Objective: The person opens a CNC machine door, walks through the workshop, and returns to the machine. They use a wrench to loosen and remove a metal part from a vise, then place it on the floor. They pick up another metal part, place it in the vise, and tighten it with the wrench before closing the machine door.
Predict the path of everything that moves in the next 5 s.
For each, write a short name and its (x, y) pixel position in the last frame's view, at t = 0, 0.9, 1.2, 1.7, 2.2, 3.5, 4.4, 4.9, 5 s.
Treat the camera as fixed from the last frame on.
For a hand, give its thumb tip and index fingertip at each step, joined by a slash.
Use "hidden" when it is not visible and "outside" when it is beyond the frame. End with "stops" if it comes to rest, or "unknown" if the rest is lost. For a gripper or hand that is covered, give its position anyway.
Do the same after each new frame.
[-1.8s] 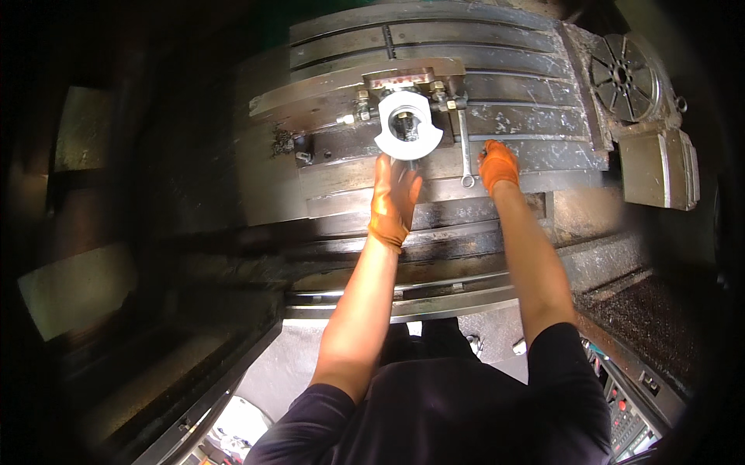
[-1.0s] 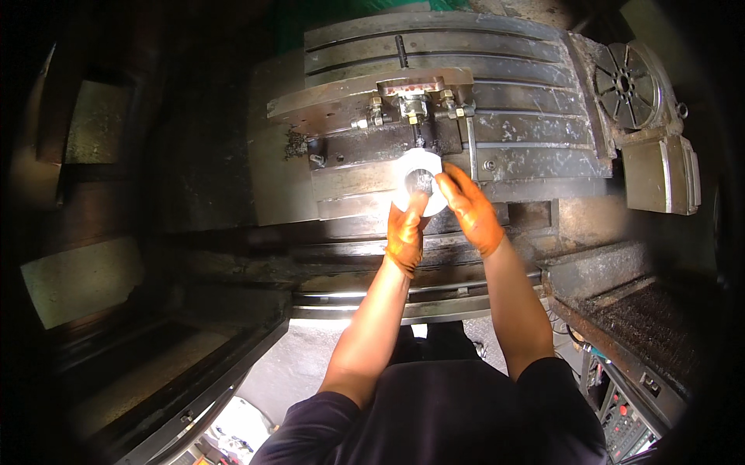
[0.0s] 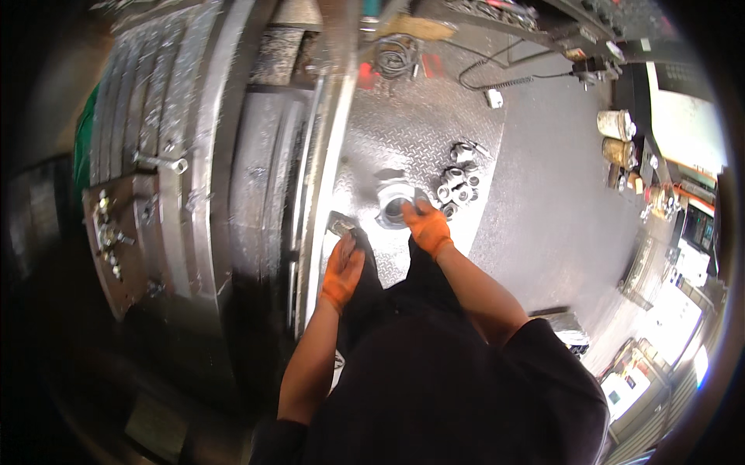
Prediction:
silver cast metal housing: (397, 203) (419, 161) (475, 163) (488, 137) stops
silver cast metal housing: (463, 152) (463, 152) (463, 152) (463, 152) (459, 152) (197, 316) (141, 297) (137, 280) (134, 275)
left hand: (359, 263)/(346, 240) (385, 269)/(381, 262) (394, 256)/(389, 249) (388, 252)/(383, 246) (392, 257)/(387, 249) (210, 350)/(193, 290) (152, 297)/(147, 274) (143, 281)/(138, 262) (142, 276)/(138, 257)
right hand: (407, 209)/(407, 204) (422, 169)/(427, 171) (479, 170)/(481, 174) (491, 139)/(493, 149) (454, 156)/(465, 150) (253, 279)/(237, 254) (145, 266)/(155, 270) (144, 256)/(153, 254) (142, 252)/(153, 252)

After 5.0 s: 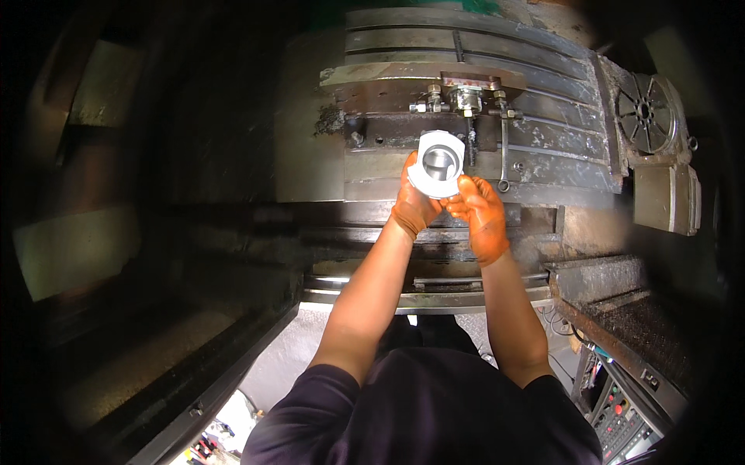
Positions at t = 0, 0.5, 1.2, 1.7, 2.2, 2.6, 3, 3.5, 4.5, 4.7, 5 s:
silver cast metal housing: (438, 164) (381, 218) (362, 257) (384, 283) (381, 287) (357, 326) (363, 335) (357, 330) (369, 349) stops
teal air gun with long nozzle: hidden hidden (605, 340) (547, 433) (488, 381) (512, 331) (517, 308) (522, 323) (516, 318) (516, 322) (498, 352)
left hand: (418, 156)/(445, 158) (386, 224)/(397, 209) (374, 256)/(390, 239) (370, 260)/(405, 265) (361, 270)/(389, 267) (338, 318)/(362, 320) (342, 327)/(367, 327) (341, 322)/(363, 329) (348, 346)/(372, 340) stops
right hand: (467, 184)/(456, 189) (537, 255)/(535, 256) (599, 335)/(597, 329) (538, 408)/(550, 403) (477, 362)/(482, 339) (501, 291)/(494, 295) (505, 268)/(499, 273) (504, 290)/(499, 291) (494, 270)/(494, 271) (489, 277)/(490, 275) (480, 303)/(481, 298)

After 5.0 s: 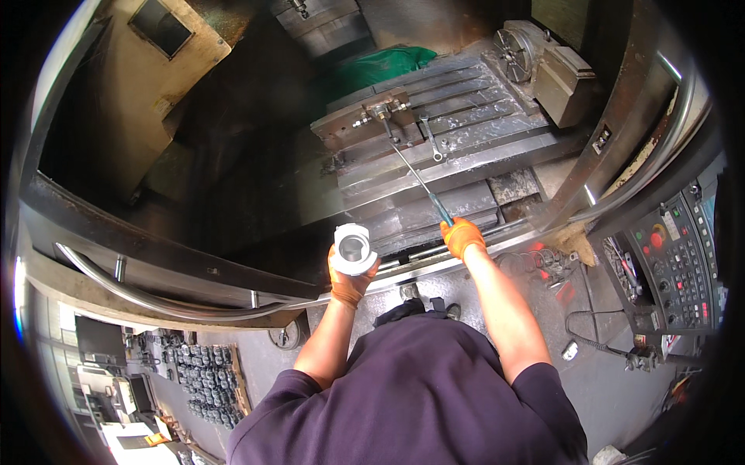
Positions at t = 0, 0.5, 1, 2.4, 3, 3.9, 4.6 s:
silver cast metal housing: (353, 250) (349, 222) (361, 193) (401, 151) (391, 132) stops
teal air gun with long nozzle: (441, 209) (580, 242) (611, 201) (556, 181) stops
left hand: (338, 243)/(355, 240) (331, 219)/(352, 213) (346, 188)/(364, 183) (386, 151)/(399, 145) (392, 130)/(394, 125) (382, 129)/(393, 124) (378, 138)/(383, 136)
right hand: (443, 221)/(451, 227) (552, 242)/(566, 234) (598, 208)/(613, 204) (409, 156)/(409, 153) (401, 142)/(403, 132) (403, 137)/(405, 127) (403, 135)/(402, 128)

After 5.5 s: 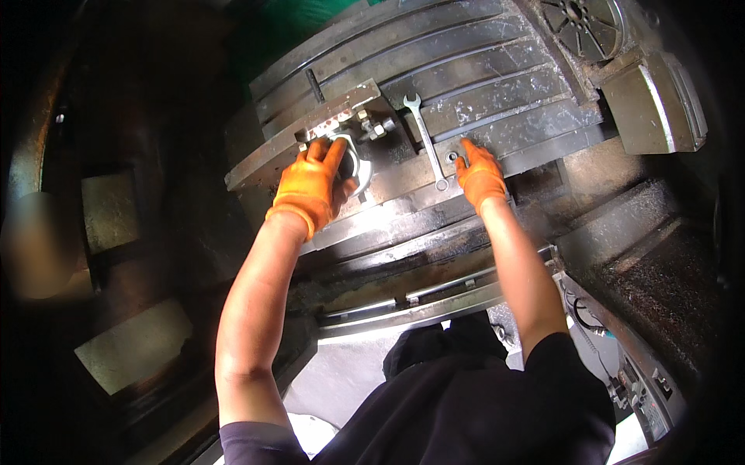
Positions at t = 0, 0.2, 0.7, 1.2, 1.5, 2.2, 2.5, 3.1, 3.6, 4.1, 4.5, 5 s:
steel clamping nut: (453, 157) (455, 150) (439, 158) (372, 199) (371, 199) (369, 200) (366, 202) (368, 205) (365, 203) (365, 205) (361, 206) (367, 200)
right hand: (457, 159)/(460, 140) (461, 161)/(456, 149) (433, 168)/(434, 161) (370, 204)/(377, 196) (371, 205)/(376, 195) (367, 206)/(374, 195) (375, 201)/(376, 197) (362, 201)/(376, 195) (382, 189)/(366, 194) (363, 197)/(367, 199) (376, 186)/(357, 194) (376, 212)/(380, 195)

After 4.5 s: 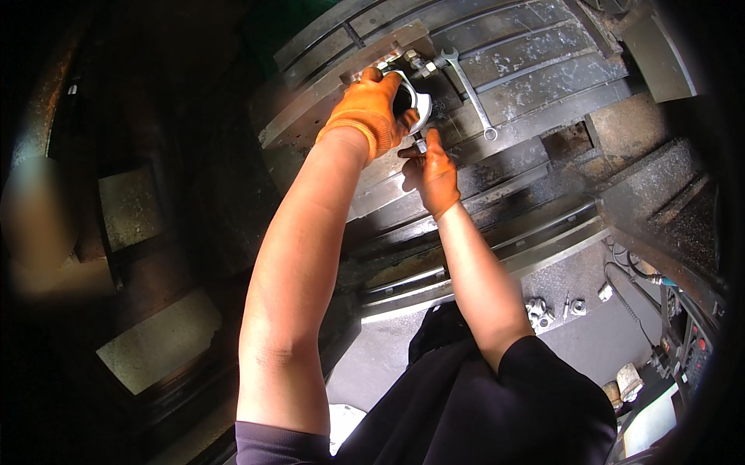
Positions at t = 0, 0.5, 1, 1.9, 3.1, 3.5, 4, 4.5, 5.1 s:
right hand: (431, 129)/(408, 143) (427, 164)/(430, 146) (401, 196)/(390, 185) (403, 142)/(414, 142) (403, 145)/(418, 145) (415, 141)/(423, 137) (409, 136)/(412, 142) (415, 137)/(410, 138) (473, 99)/(482, 98)

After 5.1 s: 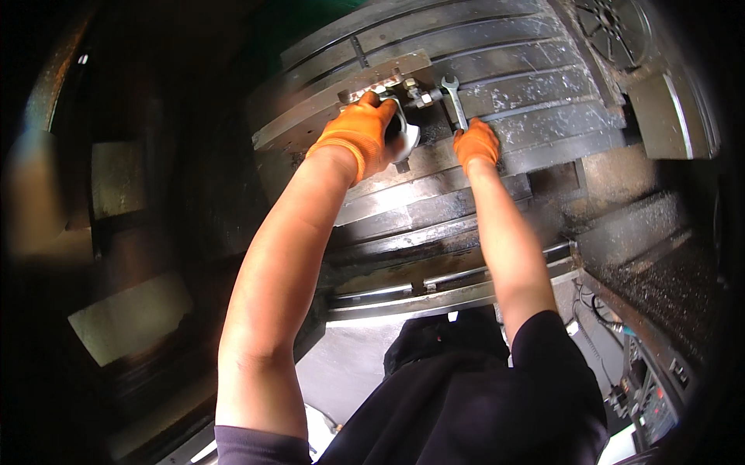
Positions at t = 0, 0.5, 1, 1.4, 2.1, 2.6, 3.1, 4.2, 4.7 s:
silver cast metal housing: (398, 130) (397, 130) (409, 130) (421, 126) (410, 131) (402, 128) (394, 134) (400, 131) (405, 124)
combination wrench: (461, 119) (474, 118) (491, 155) (430, 143) (440, 142) (466, 148) (468, 153) (470, 121) (461, 133)
right hand: (463, 129)/(472, 129) (468, 120)/(480, 116) (525, 166)/(492, 146) (452, 181)/(445, 161) (465, 182)/(460, 159) (458, 158)/(470, 150) (449, 167)/(462, 160) (469, 126)/(470, 108) (463, 107)/(467, 95)

